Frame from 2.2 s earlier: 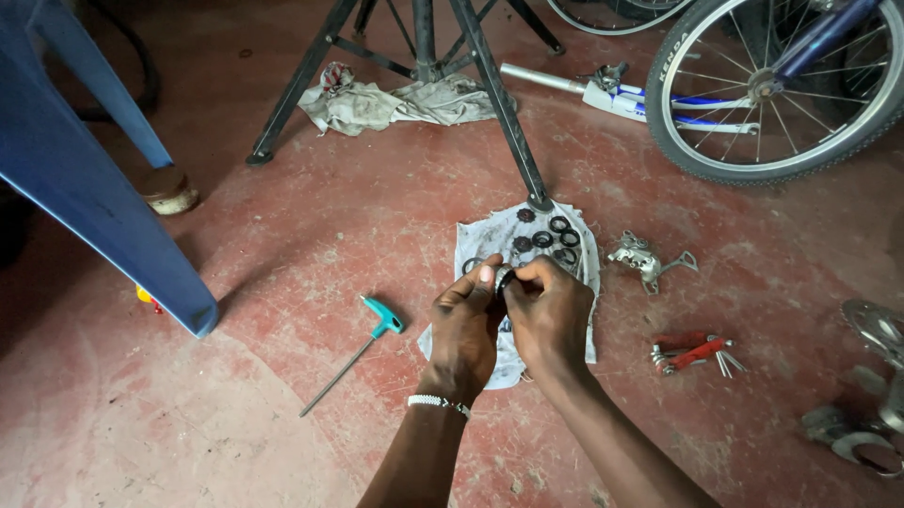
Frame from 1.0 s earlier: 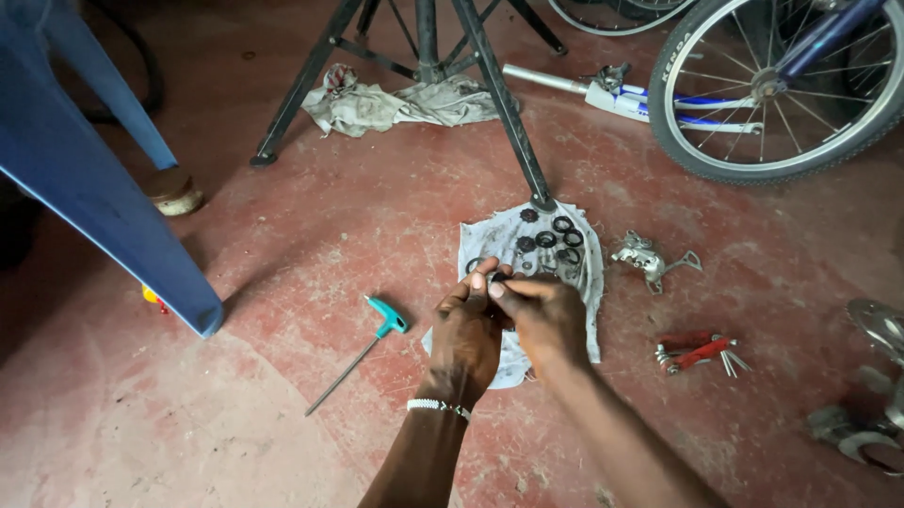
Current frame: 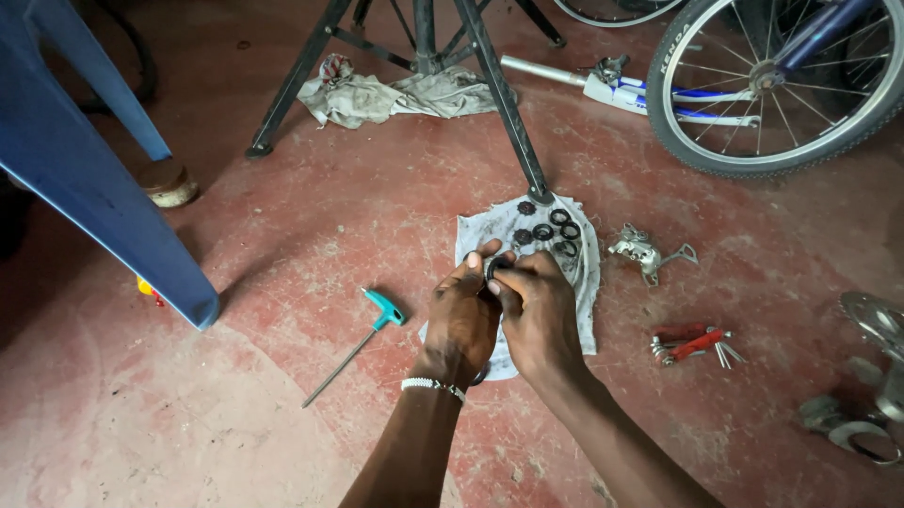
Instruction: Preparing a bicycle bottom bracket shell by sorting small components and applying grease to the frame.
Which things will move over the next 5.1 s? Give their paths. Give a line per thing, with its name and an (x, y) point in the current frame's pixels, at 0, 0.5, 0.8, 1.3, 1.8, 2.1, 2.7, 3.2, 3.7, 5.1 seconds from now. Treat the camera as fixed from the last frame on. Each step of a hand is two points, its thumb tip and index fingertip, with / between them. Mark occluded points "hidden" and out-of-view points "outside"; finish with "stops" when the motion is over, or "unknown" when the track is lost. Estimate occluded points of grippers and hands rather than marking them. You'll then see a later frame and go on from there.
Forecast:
left hand: (476, 259)/(499, 246) (488, 262)/(505, 251) (481, 267)/(500, 259) (483, 280)/(496, 266) (501, 281)/(500, 271) (493, 279)/(492, 266) (508, 283)/(502, 266) (507, 269)/(505, 257) (500, 273)/(507, 264) (482, 277)/(486, 285)
right hand: (494, 281)/(494, 274) (498, 288)/(498, 285) (490, 288)/(509, 277) (508, 284)/(510, 263) (519, 278)/(511, 277) (514, 275)/(511, 274) (523, 270)/(523, 268) (515, 268)/(522, 262) (494, 285)/(509, 272) (504, 283)/(508, 278)

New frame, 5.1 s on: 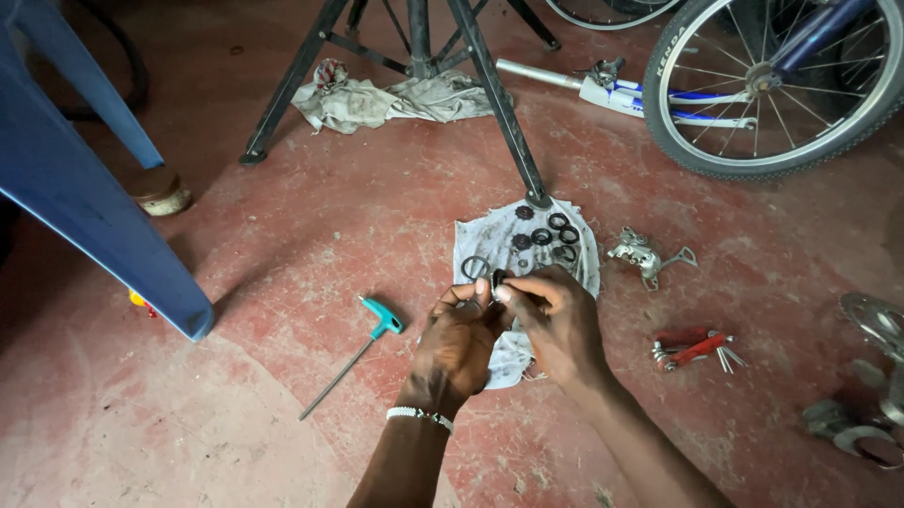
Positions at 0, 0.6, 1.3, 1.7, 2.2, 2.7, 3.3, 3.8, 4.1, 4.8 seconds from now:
left hand: (480, 282)/(483, 291) (483, 298)/(479, 306) (477, 284)/(481, 291) (482, 286)/(483, 290) (488, 281)/(495, 286) (477, 270)/(498, 267) (489, 282)/(498, 262) (483, 288)/(495, 266) (509, 285)/(504, 261) (506, 282)/(507, 262)
right hand: (502, 289)/(506, 284) (495, 300)/(493, 299) (495, 292)/(500, 283) (500, 295)/(503, 288) (500, 298)/(503, 293) (501, 292)/(522, 275) (494, 290)/(508, 273) (512, 277)/(518, 269) (520, 279)/(524, 268) (526, 279)/(525, 270)

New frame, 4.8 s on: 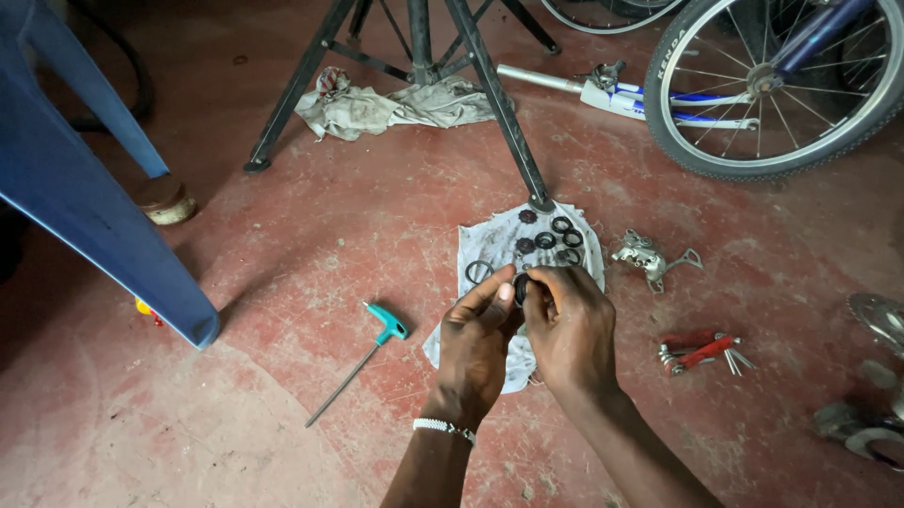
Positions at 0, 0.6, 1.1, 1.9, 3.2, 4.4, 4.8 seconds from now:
black and silver bearing cup ring: (520, 289) (510, 290) (514, 286) (508, 288) (496, 288) (502, 289) (505, 292)
left hand: (513, 287)/(512, 267) (496, 282)/(506, 271) (502, 279)/(509, 285) (490, 280)/(503, 285) (492, 271)/(500, 281) (491, 282)/(504, 284) (501, 278)/(505, 284)
right hand: (533, 284)/(531, 275) (521, 282)/(522, 272) (525, 282)/(527, 271) (518, 283)/(522, 272) (504, 279)/(501, 268) (514, 281)/(518, 277) (516, 283)/(515, 277)

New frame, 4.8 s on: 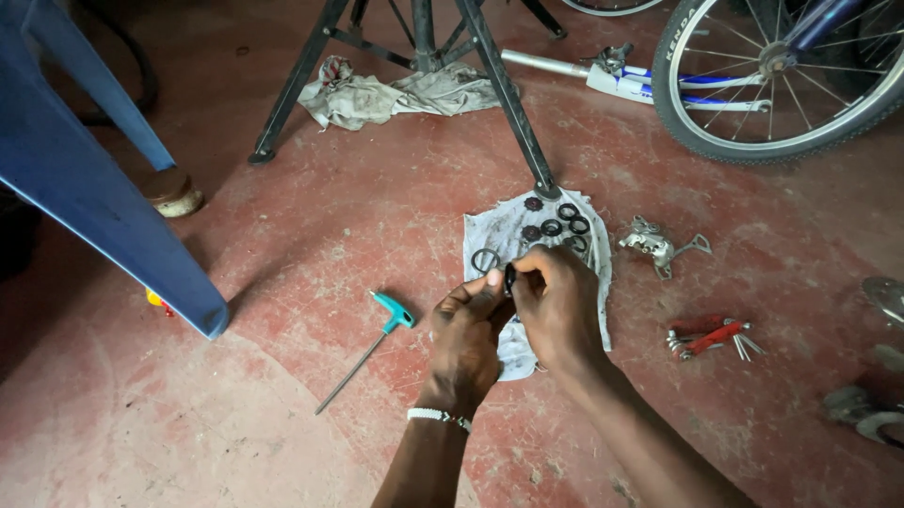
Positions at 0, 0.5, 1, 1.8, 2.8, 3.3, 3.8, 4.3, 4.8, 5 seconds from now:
left hand: (504, 265)/(509, 271) (479, 268)/(488, 278) (485, 262)/(493, 279) (485, 253)/(489, 277) (495, 257)/(495, 281) (495, 246)/(516, 264) (489, 261)/(509, 260) (495, 269)/(513, 269) (485, 261)/(504, 271) (492, 257)/(505, 272)
right hand: (520, 270)/(519, 264) (498, 292)/(496, 254) (510, 292)/(505, 254) (504, 293)/(504, 258) (499, 291)/(505, 272) (492, 285)/(503, 240) (492, 280)/(502, 255) (501, 273)/(511, 258) (510, 263)/(516, 258) (512, 262)/(513, 257)

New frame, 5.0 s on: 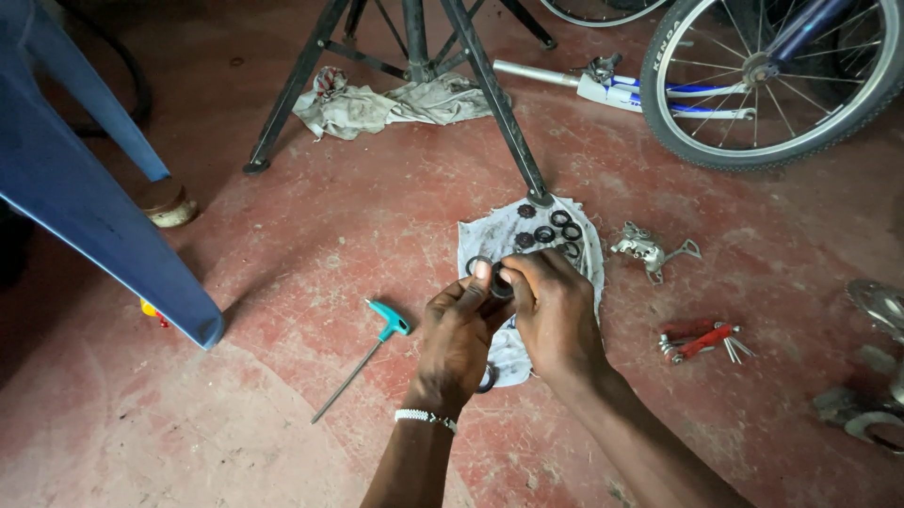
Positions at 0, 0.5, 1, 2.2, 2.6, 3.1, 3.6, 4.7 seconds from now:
black and silver bearing cup ring: (501, 279) (486, 274) (480, 286) (508, 277) (502, 276) (505, 275) (510, 274) (487, 273)
left hand: (483, 263)/(497, 278) (471, 266)/(492, 264) (484, 267)/(505, 262) (493, 275)/(499, 271) (504, 274)/(500, 271) (487, 264)/(498, 268) (507, 265)/(502, 266) (484, 267)/(490, 264)
right hand: (503, 268)/(504, 263) (488, 279)/(499, 265) (481, 293)/(491, 281) (513, 273)/(521, 273) (512, 273)/(522, 276) (510, 270)/(519, 272) (512, 270)/(521, 284) (485, 282)/(495, 265)

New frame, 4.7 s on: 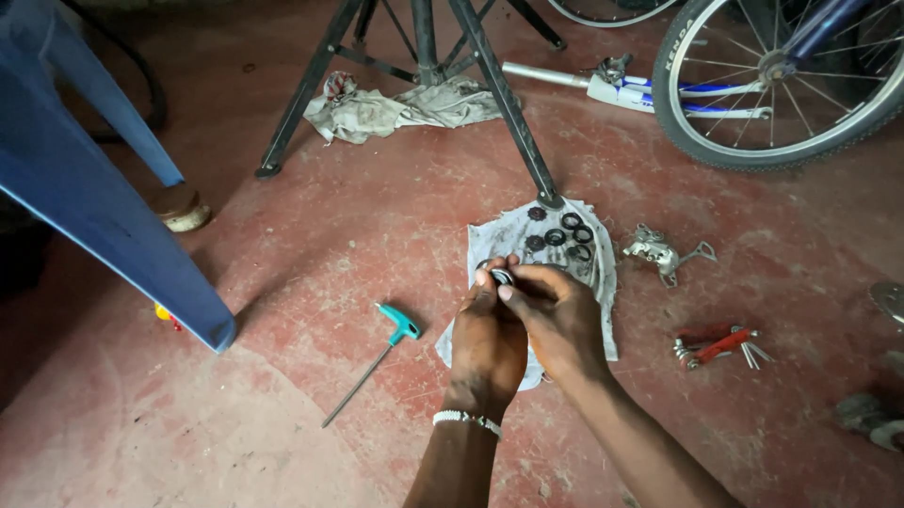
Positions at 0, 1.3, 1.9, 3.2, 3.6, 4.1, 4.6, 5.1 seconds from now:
black and silver bearing cup ring: (500, 278) (515, 279) (518, 284) (528, 280) (520, 285) (512, 277) (516, 280) (524, 297)
left hand: (497, 272)/(503, 269) (501, 266)/(506, 256) (508, 274)/(509, 259) (542, 284)/(521, 266) (523, 279)/(516, 266) (506, 274)/(511, 260) (510, 275)/(516, 261) (508, 287)/(522, 274)
right hand: (498, 287)/(508, 270) (520, 281)/(526, 273) (530, 285)/(537, 280) (534, 278)/(534, 269) (535, 278)/(534, 274) (517, 279)/(527, 266) (523, 283)/(528, 273) (526, 293)/(535, 283)

